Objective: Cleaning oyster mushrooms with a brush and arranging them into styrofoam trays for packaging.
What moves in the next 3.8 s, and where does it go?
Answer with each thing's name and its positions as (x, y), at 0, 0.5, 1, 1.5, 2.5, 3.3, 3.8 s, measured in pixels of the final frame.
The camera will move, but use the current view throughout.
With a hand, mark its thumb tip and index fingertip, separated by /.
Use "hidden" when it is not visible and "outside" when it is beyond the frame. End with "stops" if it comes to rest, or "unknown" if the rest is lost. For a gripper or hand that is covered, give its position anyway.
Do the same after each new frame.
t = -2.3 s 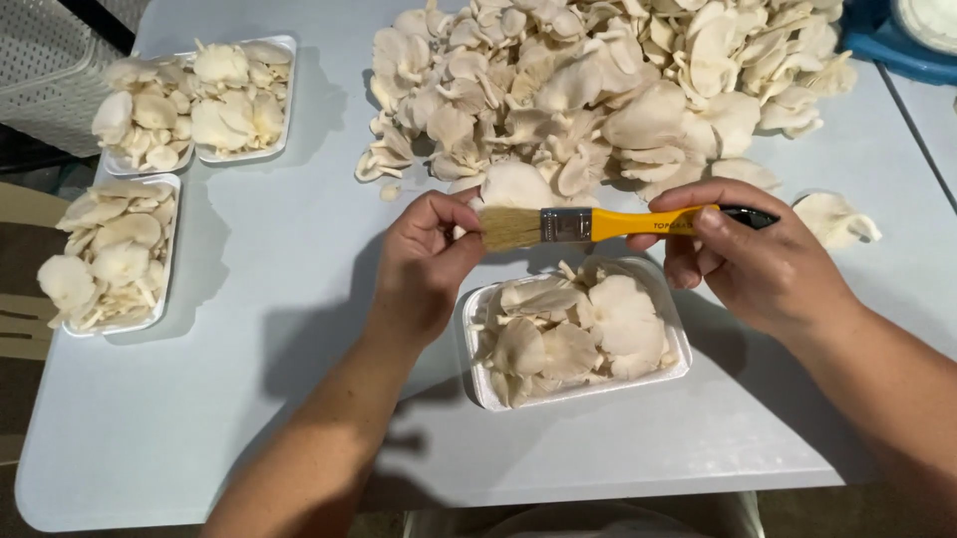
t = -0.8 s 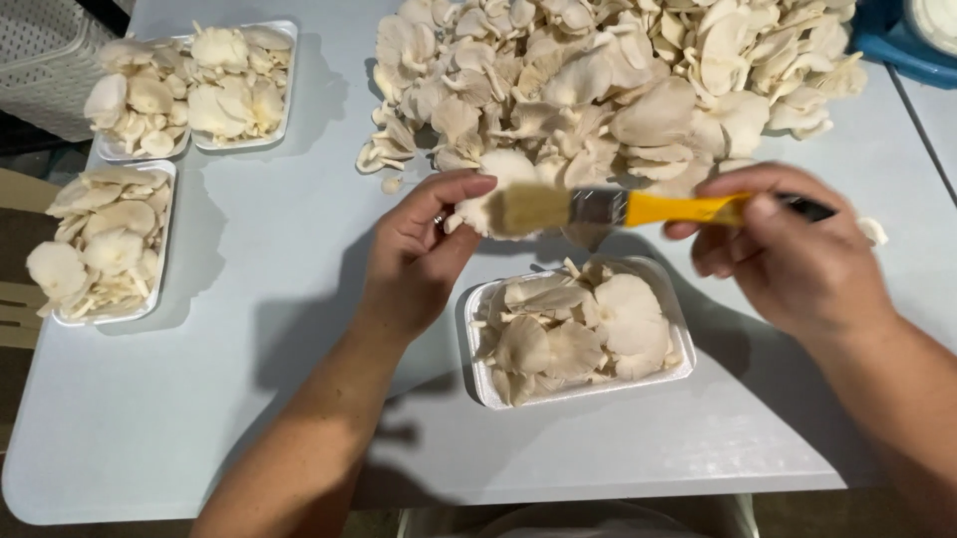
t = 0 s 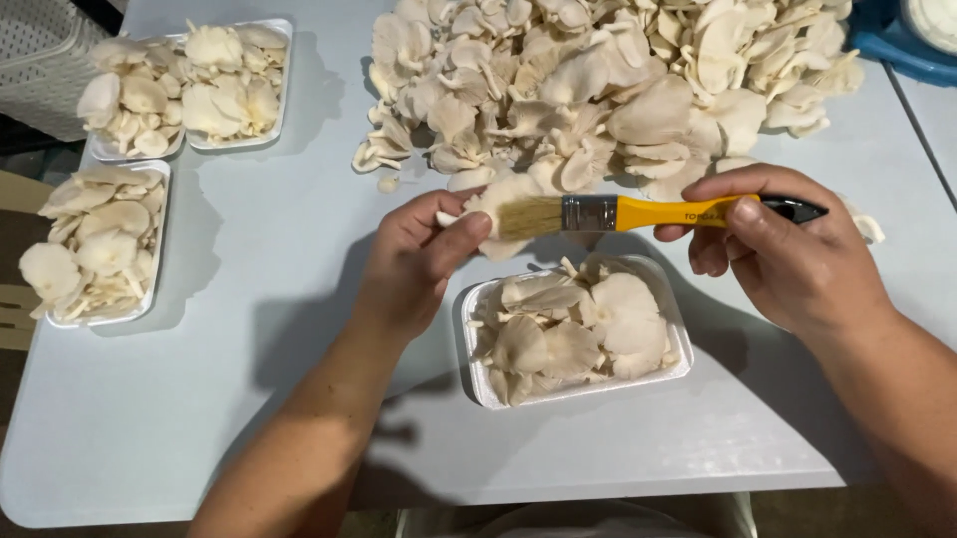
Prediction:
yellow-handled paintbrush: (655, 214) (674, 186) (683, 174) (712, 156) (703, 158) (706, 149) (728, 125)
round white oyster mushroom: (504, 206) (489, 192) (477, 181) (511, 214) (607, 318) (593, 321) (596, 323)
left hand: (484, 221)/(478, 233) (455, 203)/(464, 173) (440, 199)/(450, 161) (498, 253)/(510, 209) (583, 374)/(579, 353) (484, 242)/(503, 233) (500, 308)/(509, 300)
right hand: (735, 206)/(692, 195) (760, 192)/(715, 180) (757, 170)/(717, 165) (804, 150)/(753, 153) (784, 151)/(744, 149) (790, 141)/(750, 141) (811, 120)/(774, 123)

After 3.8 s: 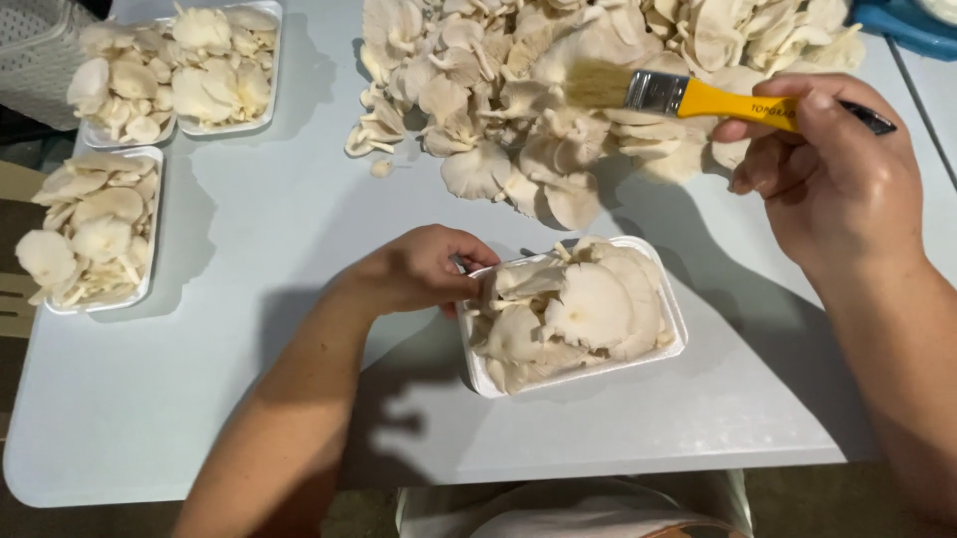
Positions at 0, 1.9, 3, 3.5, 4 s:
yellow-handled paintbrush: (721, 102) outside hidden hidden outside
right hand: (804, 94)/(767, 98) outside unknown

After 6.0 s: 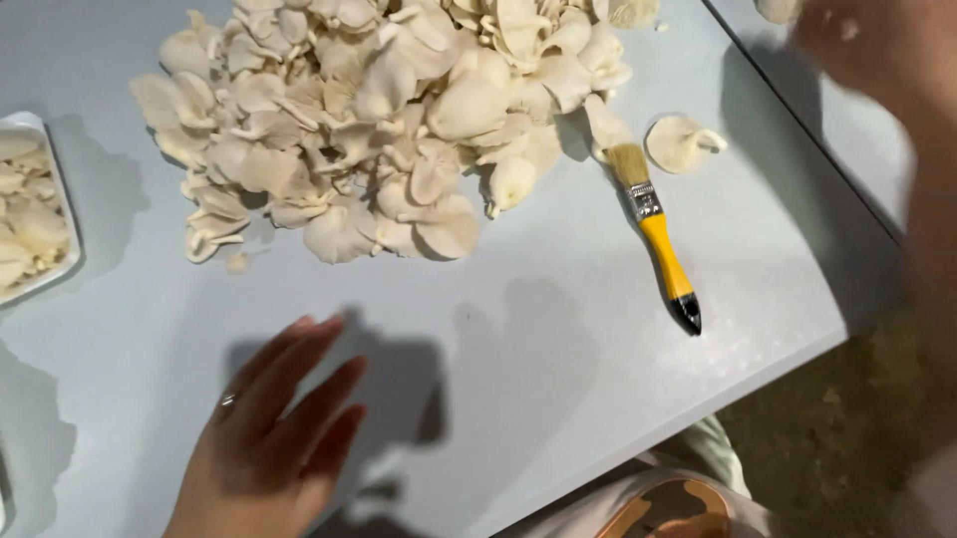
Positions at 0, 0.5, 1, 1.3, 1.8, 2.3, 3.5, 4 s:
small yellowish oyster mushroom: (632, 10) (632, 10) (632, 10) (631, 73) (644, 32) hidden hidden hidden
left hand: (361, 406)/(356, 363) (343, 419)/(346, 388) (358, 455)/(352, 422) (368, 463)/(363, 430) (357, 462)/(354, 436) (354, 464)/(351, 434) (368, 469)/(372, 432) (357, 451)/(361, 408)

